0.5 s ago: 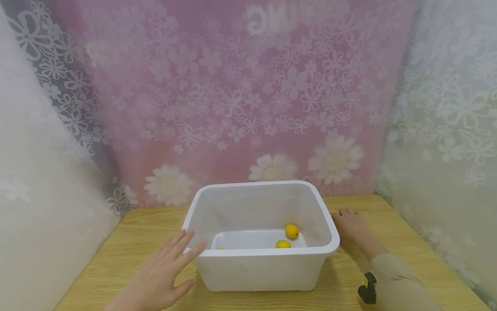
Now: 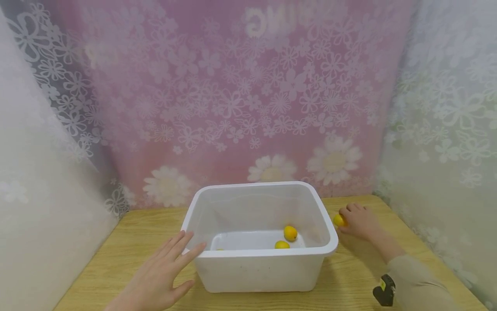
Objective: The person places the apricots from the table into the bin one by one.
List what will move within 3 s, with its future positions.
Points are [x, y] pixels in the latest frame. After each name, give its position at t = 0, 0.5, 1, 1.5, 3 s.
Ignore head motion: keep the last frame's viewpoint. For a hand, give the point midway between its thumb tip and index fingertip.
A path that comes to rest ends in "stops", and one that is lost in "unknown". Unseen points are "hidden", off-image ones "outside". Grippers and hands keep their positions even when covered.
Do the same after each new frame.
yellow-orange apricot: [339, 220] [341, 210] [337, 194] [318, 184] [256, 246]
right hand: [344, 222] [346, 212] [339, 195] [321, 186] [304, 190]

